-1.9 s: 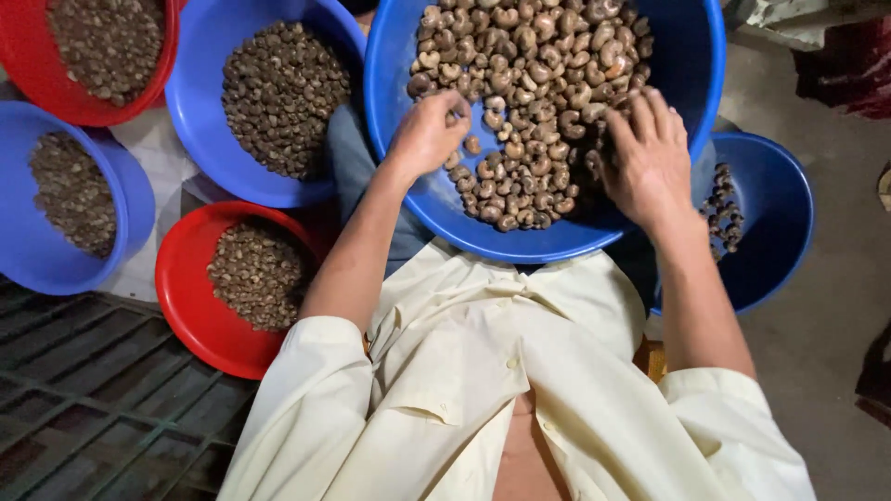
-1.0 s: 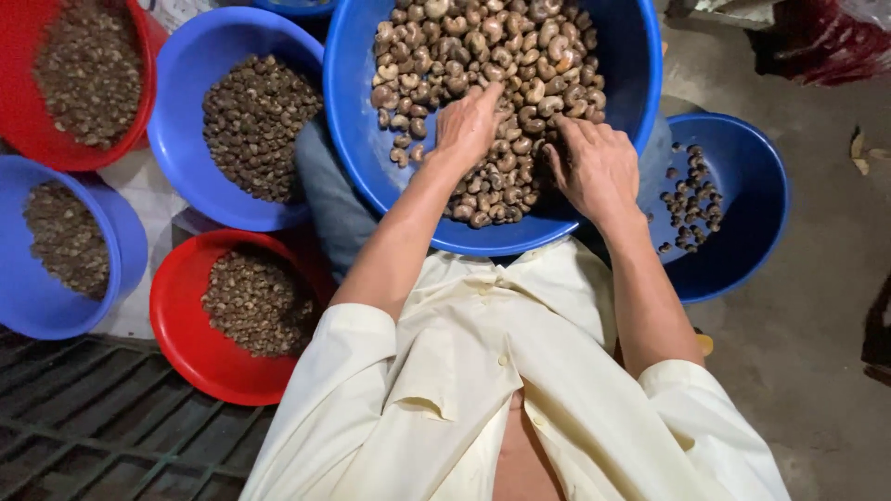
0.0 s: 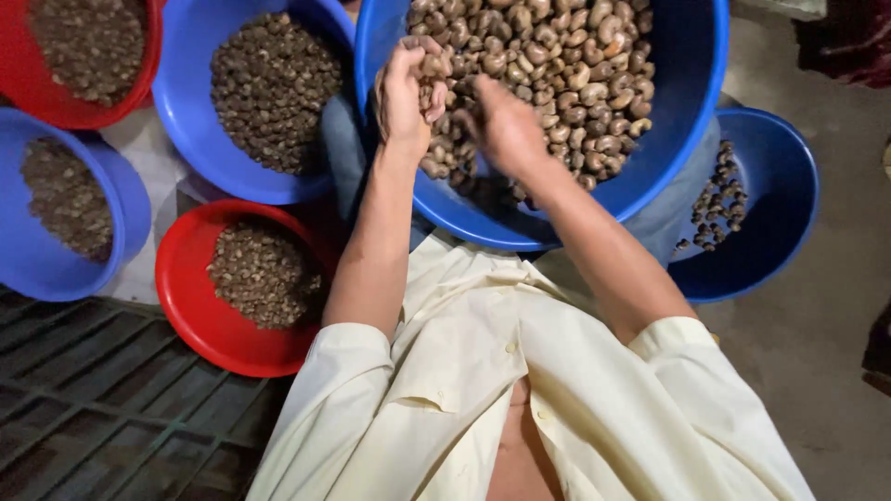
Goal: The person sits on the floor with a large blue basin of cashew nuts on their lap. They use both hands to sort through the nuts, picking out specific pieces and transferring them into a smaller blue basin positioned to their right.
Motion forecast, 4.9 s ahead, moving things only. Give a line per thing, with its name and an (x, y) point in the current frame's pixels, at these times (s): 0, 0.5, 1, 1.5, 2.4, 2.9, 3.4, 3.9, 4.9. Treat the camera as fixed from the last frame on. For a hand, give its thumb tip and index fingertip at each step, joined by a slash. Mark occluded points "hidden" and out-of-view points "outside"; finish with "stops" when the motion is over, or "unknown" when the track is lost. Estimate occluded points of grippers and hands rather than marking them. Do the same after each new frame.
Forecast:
handful of cashew nuts: (432, 77) hidden hidden hidden hidden (448, 131) (592, 117) (577, 141) hidden
left hand: (413, 52)/(431, 51) (447, 111)/(440, 109) (456, 100)/(454, 98) (469, 144)/(470, 123) (485, 136)/(495, 125) (459, 104)/(474, 88) (486, 148)/(482, 138) (475, 170)/(484, 154) (472, 166)/(468, 141)
right hand: (463, 122)/(478, 95) (552, 162)/(563, 139) (499, 161)/(502, 144) (516, 141)/(517, 127) (507, 182)/(507, 163) (483, 182)/(486, 165) (606, 95)/(580, 89) (567, 125)/(557, 124) (501, 159)/(512, 150)

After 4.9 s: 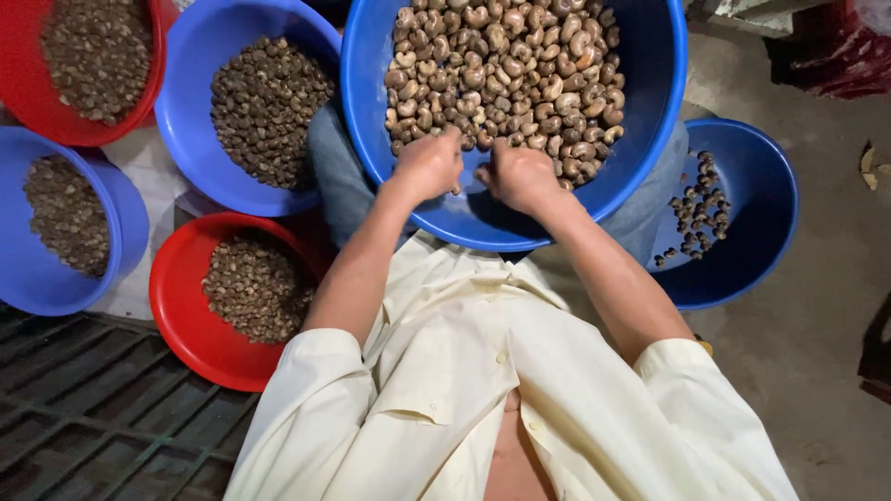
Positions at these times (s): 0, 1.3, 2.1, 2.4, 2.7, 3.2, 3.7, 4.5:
handful of cashew nuts: hidden (582, 146) (428, 145) (430, 139) (558, 124) hidden hidden (552, 140)
left hand: (461, 176)/(457, 152) (452, 160)/(458, 152) (433, 95)/(460, 100) (436, 101)/(443, 116) (460, 142)/(466, 136) (463, 164)/(458, 138) (465, 154)/(456, 150) (462, 115)/(465, 113)
right hand: (489, 169)/(500, 160) (571, 137)/(580, 133) (470, 176)/(470, 154) (469, 157)/(481, 148) (530, 124)/(552, 97) (496, 172)/(504, 158) (484, 185)/(486, 173) (544, 111)/(535, 102)

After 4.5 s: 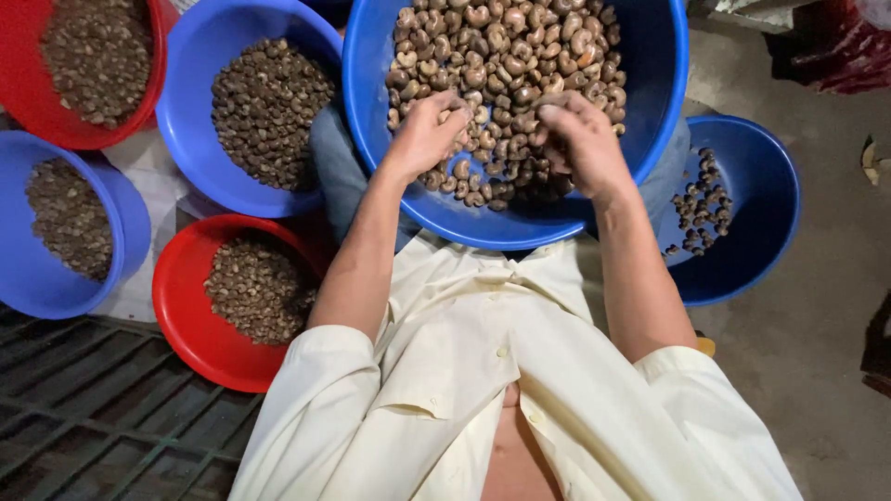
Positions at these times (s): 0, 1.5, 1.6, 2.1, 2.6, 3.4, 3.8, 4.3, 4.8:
handful of cashew nuts: (557, 139) (447, 123) (484, 138) (584, 148) (726, 224) hidden hidden hidden hidden
left hand: (466, 114)/(469, 112) (455, 86)/(462, 87) (470, 93)/(479, 92) (508, 102)/(515, 103) (476, 140)/(480, 149) (491, 152)/(499, 148) (513, 158)/(517, 156) (466, 128)/(480, 121) (470, 182)/(473, 176)
right hand: (549, 110)/(540, 101) (507, 117)/(502, 128) (511, 105)/(489, 133) (610, 105)/(576, 116) (765, 208)/(738, 196) (692, 143)/(709, 118) (632, 152)/(632, 136) (514, 195)/(512, 188) (526, 182)/(533, 178)

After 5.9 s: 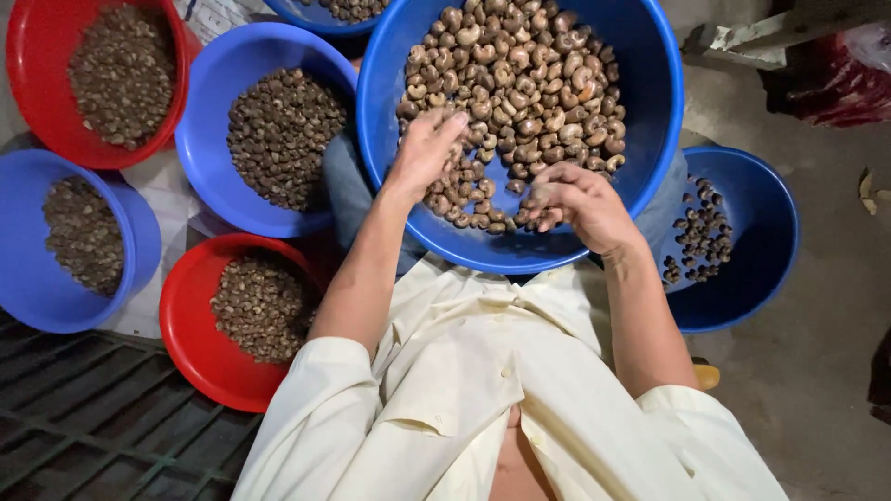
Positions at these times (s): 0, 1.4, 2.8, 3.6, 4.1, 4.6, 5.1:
handful of cashew nuts: (546, 209) (661, 189) hidden hidden hidden hidden hidden
left hand: (461, 116)/(463, 132) (562, 145)/(578, 116) (504, 166)/(511, 157) (450, 146)/(461, 140) (478, 147)/(488, 130) (486, 160)/(490, 146) (483, 104)/(478, 117)
right hand: (546, 185)/(535, 179) (686, 147)/(658, 161) (555, 171)/(562, 165) (546, 175)/(548, 165) (544, 165)/(541, 163) (526, 152)/(535, 136) (513, 150)/(512, 139)

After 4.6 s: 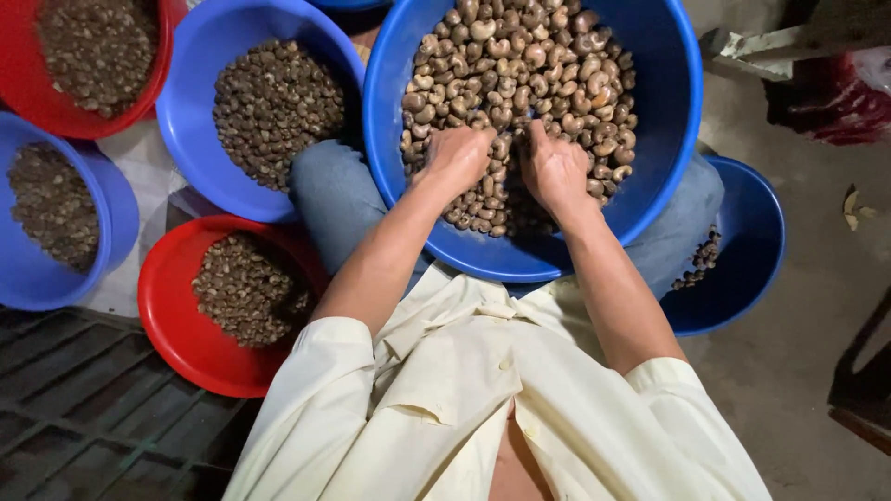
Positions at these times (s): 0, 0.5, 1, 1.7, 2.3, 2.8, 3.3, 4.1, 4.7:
left hand: (482, 158)/(487, 145) (488, 103)/(482, 116) (460, 68)/(465, 65) (476, 89)/(480, 93) (475, 119)/(471, 112) (475, 131)/(483, 131) (490, 141)/(486, 152) (487, 94)/(485, 87) (488, 127)/(490, 114)
right hand: (524, 154)/(534, 138) (514, 151)/(513, 140) (496, 170)/(499, 149) (497, 154)/(497, 130) (512, 103)/(525, 91) (559, 87)/(549, 83) (551, 138)/(550, 139) (500, 143)/(508, 170) (523, 104)/(529, 100)

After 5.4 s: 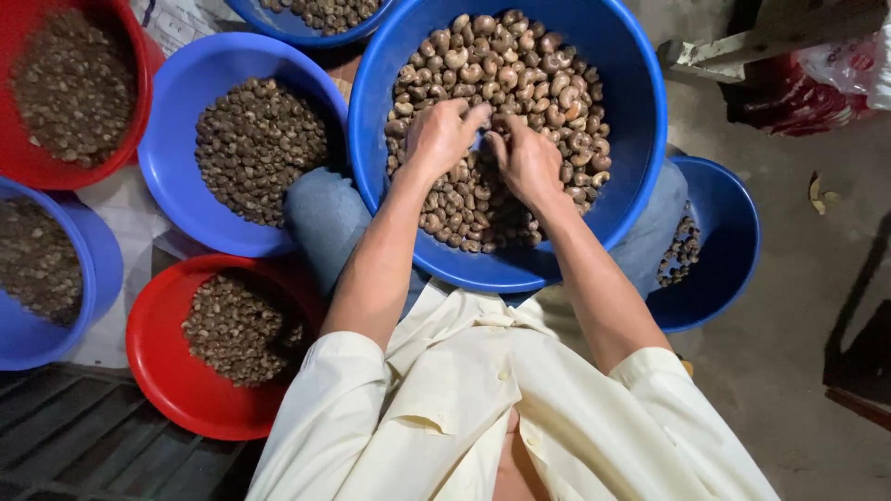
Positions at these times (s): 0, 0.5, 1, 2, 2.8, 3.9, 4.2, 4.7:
handful of cashew nuts: hidden hidden hidden (641, 166) hidden (593, 175) (578, 177) (549, 195)
left hand: (483, 117)/(468, 134) (468, 116)/(473, 107) (474, 122)/(471, 123) (538, 153)/(534, 144) (502, 153)/(503, 145) (520, 179)/(514, 162) (505, 160)/(496, 152) (529, 157)/(543, 150)
right hand: (493, 136)/(502, 134) (510, 138)/(510, 104) (498, 149)/(502, 142) (665, 125)/(643, 148) (536, 188)/(537, 186) (592, 151)/(590, 132) (567, 160)/(561, 159) (578, 152)/(549, 170)

